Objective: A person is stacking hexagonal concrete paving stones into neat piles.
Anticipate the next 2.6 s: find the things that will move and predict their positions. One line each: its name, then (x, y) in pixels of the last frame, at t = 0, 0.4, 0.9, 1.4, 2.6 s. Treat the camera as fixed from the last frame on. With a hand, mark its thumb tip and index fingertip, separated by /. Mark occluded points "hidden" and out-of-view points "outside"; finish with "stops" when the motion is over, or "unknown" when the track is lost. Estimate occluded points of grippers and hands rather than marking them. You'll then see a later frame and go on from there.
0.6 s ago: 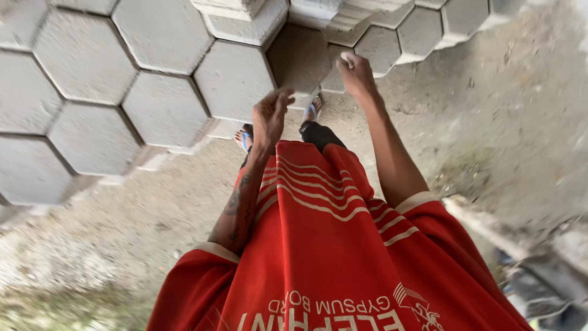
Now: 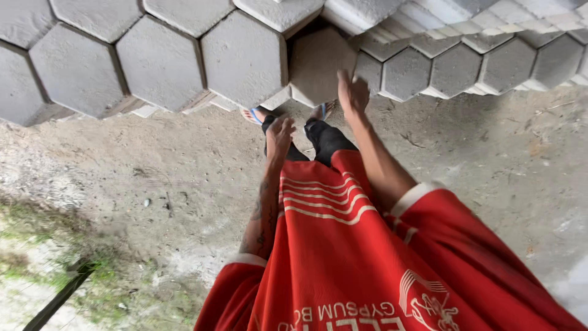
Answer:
dark gray hexagonal paving stone: (322, 65) (320, 79) (323, 86) (322, 93) outside
left hand: (289, 116)/(290, 113) (300, 94)/(288, 91) (303, 104)/(287, 101) (318, 89)/(292, 89) (225, 14)/outside
right hand: (340, 72)/(346, 82) (343, 84)/(358, 81) (338, 56)/(346, 64) (344, 68)/(355, 82) (222, 0)/outside

